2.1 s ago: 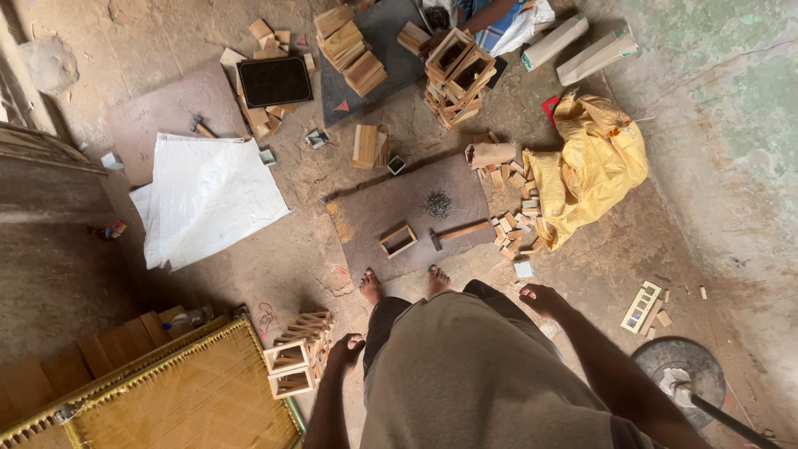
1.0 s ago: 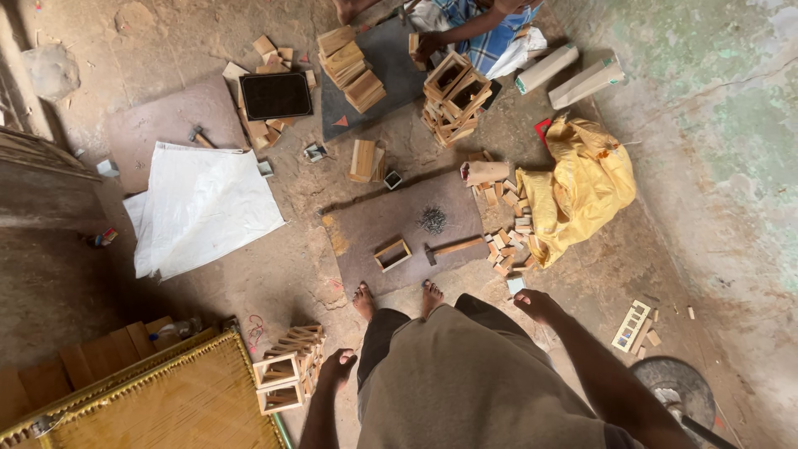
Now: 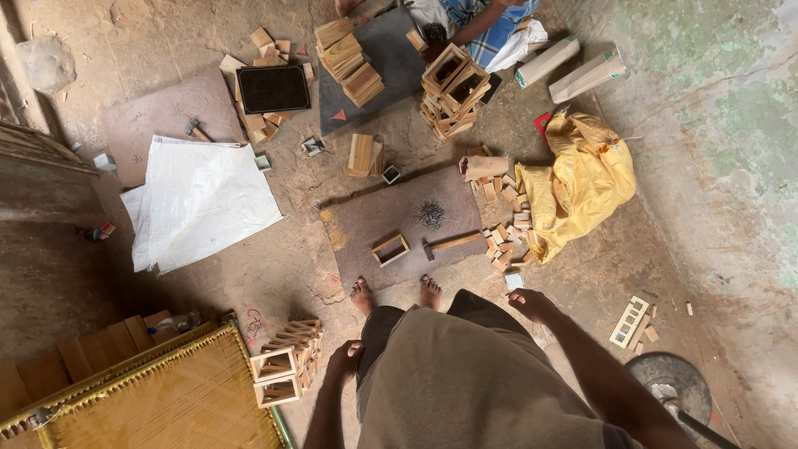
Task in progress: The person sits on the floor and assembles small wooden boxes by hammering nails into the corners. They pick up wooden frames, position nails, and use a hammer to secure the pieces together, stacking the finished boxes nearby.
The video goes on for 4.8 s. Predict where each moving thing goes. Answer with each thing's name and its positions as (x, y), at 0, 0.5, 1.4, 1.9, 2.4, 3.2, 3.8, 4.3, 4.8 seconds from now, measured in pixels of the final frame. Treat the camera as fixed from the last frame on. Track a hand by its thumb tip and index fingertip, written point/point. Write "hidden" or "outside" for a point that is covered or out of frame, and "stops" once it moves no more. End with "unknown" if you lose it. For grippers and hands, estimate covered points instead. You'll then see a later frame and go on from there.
left hand: (366, 342)/(364, 339) (364, 347)/(359, 346) (391, 328)/(381, 334) (408, 332)/(391, 332) (392, 369)/(391, 372) (357, 194)/(346, 187) (347, 187)/(337, 181) (345, 189)/(332, 183) (347, 194)/(333, 191)
right hand: (502, 298)/(505, 295) (505, 298)/(507, 295) (476, 305)/(483, 309) (461, 311)/(476, 304) (489, 333)/(501, 332) (435, 160)/(440, 157) (418, 144)/(422, 144) (414, 137)/(419, 136) (413, 139)/(418, 135)

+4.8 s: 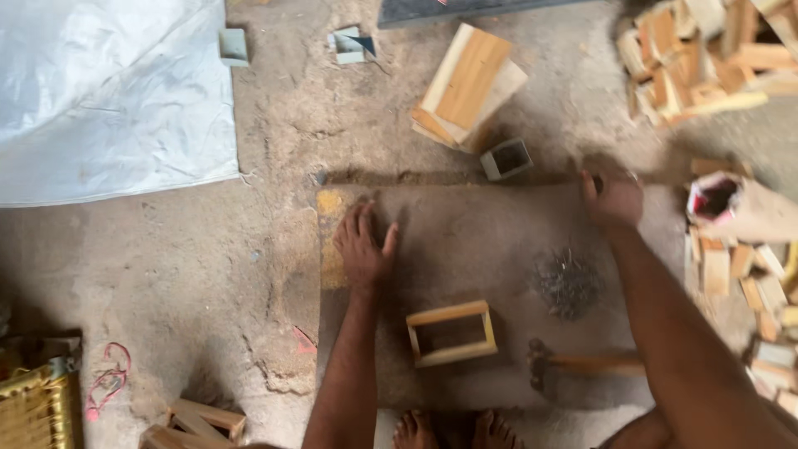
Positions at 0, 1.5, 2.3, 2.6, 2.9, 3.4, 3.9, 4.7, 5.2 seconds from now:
hammer with wooden handle: (586, 364) (586, 364) (586, 364) (586, 364) (586, 364) (584, 337) (577, 353) (558, 413) (558, 413)
small rectangular wooden frame: (451, 334) (451, 334) (451, 334) (451, 334) (451, 334) (451, 334) (458, 284) (468, 280) (473, 282)
left hand: (395, 224)/(368, 201) (470, 304)/(472, 271) (342, 417)/(300, 391) (350, 448)/(304, 409) (313, 416)/(264, 393) (345, 424)/(277, 415) (433, 324)/(407, 313) (440, 296)/(426, 303) (448, 299)/(429, 308)
right hand: (584, 176)/(596, 172) (638, 317)/(642, 297) (685, 303)/(695, 288) (725, 349)/(737, 334) (748, 427)/(776, 421) (645, 405)/(666, 381) (602, 394)/(602, 371) (500, 295)/(516, 305) (502, 291)/(519, 302)

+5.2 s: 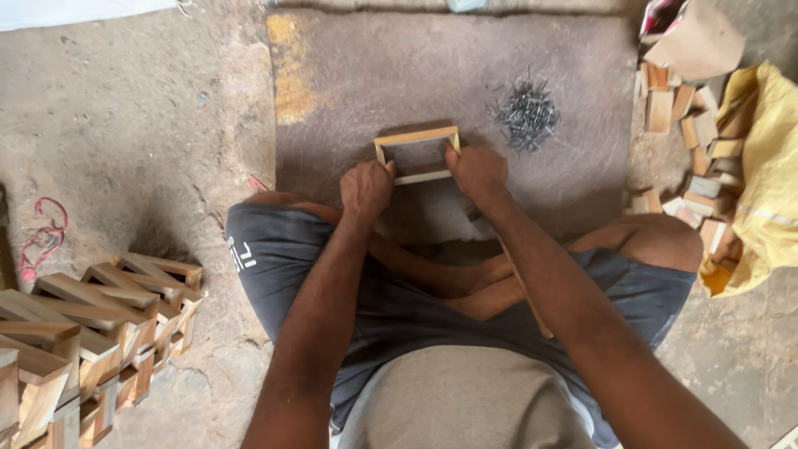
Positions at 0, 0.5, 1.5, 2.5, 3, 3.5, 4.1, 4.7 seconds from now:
stack of thin wooden boards: outside outside (495, 23) (675, 105) (689, 137) stops
thin rectangular wooden panel: hidden hidden hidden (670, 98) (679, 92) (436, 151) (423, 145) (415, 156)
left hand: (395, 164)/(378, 182) (349, 101)/(345, 109) (353, 103)/(348, 106) (352, 148)/(342, 136) (366, 135)/(357, 123) (416, 159)/(420, 145) (401, 175)/(400, 133) (389, 181)/(398, 138)
right hand: (444, 145)/(462, 165) (455, 24)/(448, 42) (522, 68)/(514, 64) (641, 137)/(682, 122) (674, 140)/(664, 125) (459, 191)/(444, 183) (453, 196)/(459, 173) (443, 173)/(426, 135)

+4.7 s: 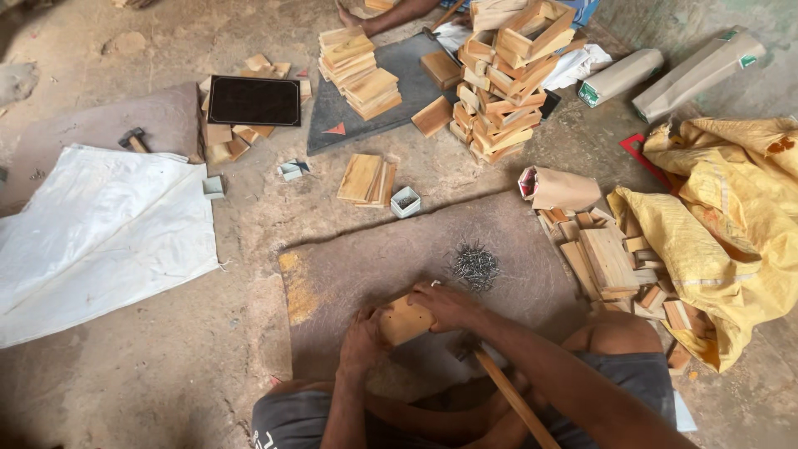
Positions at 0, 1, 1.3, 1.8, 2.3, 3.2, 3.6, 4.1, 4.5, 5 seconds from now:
hammer with wooden handle: (501, 384) (501, 384) (501, 384) (501, 384) (501, 384) (501, 384) (501, 384) (501, 384) (476, 348) (436, 271)
small rectangular wooden frame: (407, 329) (389, 314) (389, 312) (385, 317) (385, 315) (380, 322) (387, 317) (381, 318) stops
thin rectangular wooden panel: (404, 321) (387, 305) (387, 303) (383, 309) (383, 306) (378, 316) (383, 311) (379, 313) stops
left hand: (387, 345)/(387, 309) (369, 332)/(360, 310) (367, 329)/(359, 309) (365, 332)/(357, 311) (363, 331)/(355, 312) (426, 279)/(417, 288) (398, 298)/(398, 293) (403, 303)/(405, 299) (406, 302)/(407, 298) (400, 301)/(401, 296)
right hand: (432, 330)/(409, 302) (415, 316)/(413, 298) (415, 315)/(414, 297) (413, 316)/(412, 299) (412, 317)/(412, 299) (415, 329)/(412, 318) (416, 331)/(411, 311) (415, 341)/(411, 314) (477, 391)/(483, 384) (466, 337)/(468, 325)

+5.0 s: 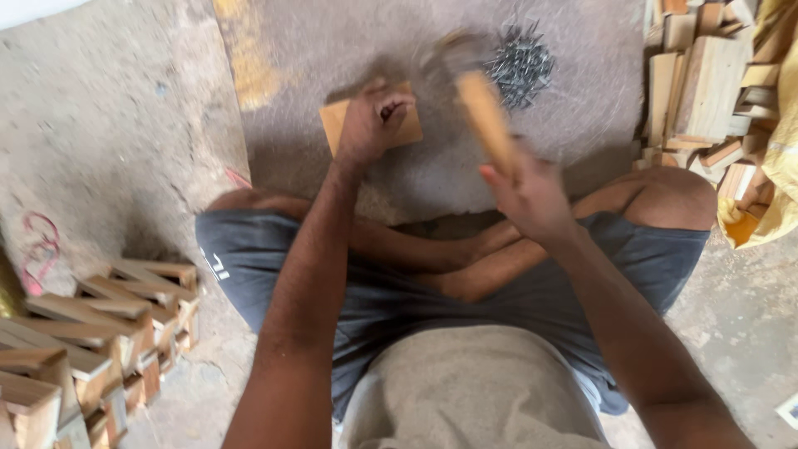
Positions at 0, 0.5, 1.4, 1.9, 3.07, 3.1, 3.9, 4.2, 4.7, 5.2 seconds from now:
hammer with wooden handle: (484, 115) (540, 119) (498, 172) (476, 174) (449, 147) (450, 131) (485, 205) (485, 233) (469, 204) (473, 175)
small rectangular wooden frame: (372, 127) (378, 114) (393, 109) (402, 100) (411, 95) (413, 91) (409, 111) (383, 120) (376, 125) (360, 124)
thin rectangular wooden panel: (370, 120) (376, 107) (390, 99) (398, 93) (410, 86) (411, 83) (404, 104) (381, 111) (374, 116) (358, 115)
left hand: (402, 96)/(404, 89) (422, 124)/(420, 65) (390, 122)/(381, 120) (390, 129)/(390, 125) (387, 144)/(378, 77) (386, 143)/(378, 76) (422, 108)/(447, 60) (357, 127)/(345, 122) (382, 115)/(374, 86) (437, 76)/(433, 80)
right hand: (490, 167)/(495, 148) (521, 173)/(523, 174) (493, 200)/(497, 209) (474, 200)/(484, 205) (462, 175)/(472, 160) (461, 170)/(473, 154) (478, 201)/(495, 179) (424, 118)/(432, 118) (460, 181)/(474, 157) (472, 183)/(469, 143)

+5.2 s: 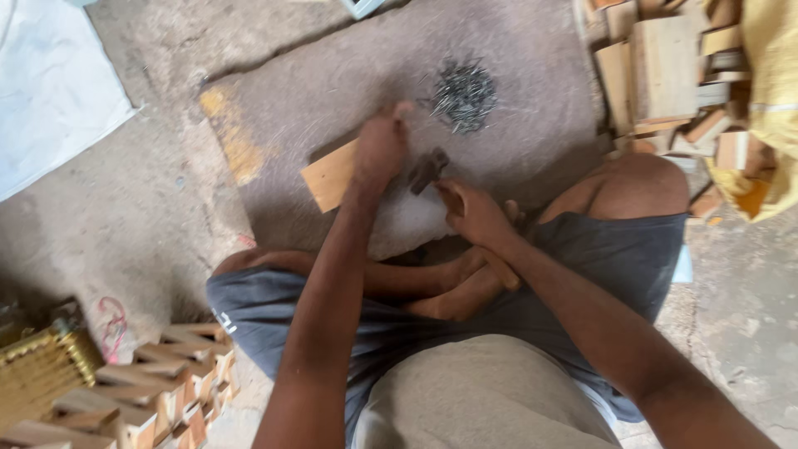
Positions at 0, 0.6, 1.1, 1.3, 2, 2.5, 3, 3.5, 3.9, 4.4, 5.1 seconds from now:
hammer with wooden handle: (456, 210) (459, 204) (433, 164) (530, 205) (463, 213) (462, 188) (461, 172) (449, 177) (451, 192) (422, 186) (489, 169)
small rectangular wooden frame: (342, 181) (349, 171) (344, 179) (345, 170) (356, 168) (356, 168) (355, 197) (348, 187) (350, 183) (347, 181) (344, 177)
thin rectangular wooden panel: (339, 173) (347, 165) (343, 172) (345, 163) (353, 161) (353, 161) (352, 186) (345, 178) (348, 174) (345, 172) (343, 169)
left hand: (404, 128)/(402, 131) (374, 146)/(373, 140) (373, 145)/(372, 140) (357, 143)/(357, 136) (422, 113)/(425, 107) (367, 135)/(365, 117) (364, 168)/(363, 160) (365, 182)/(365, 178) (366, 178)/(364, 174) (370, 177)/(370, 167) (377, 188)/(332, 142)
right hand: (448, 220)/(439, 184) (447, 220)/(457, 224) (434, 194)/(443, 173) (454, 216)/(457, 195) (460, 233)/(468, 232) (467, 223)/(476, 210) (454, 213)/(463, 200) (441, 203)/(449, 206) (444, 220)/(452, 212) (424, 225)/(428, 200) (465, 221)/(475, 204)

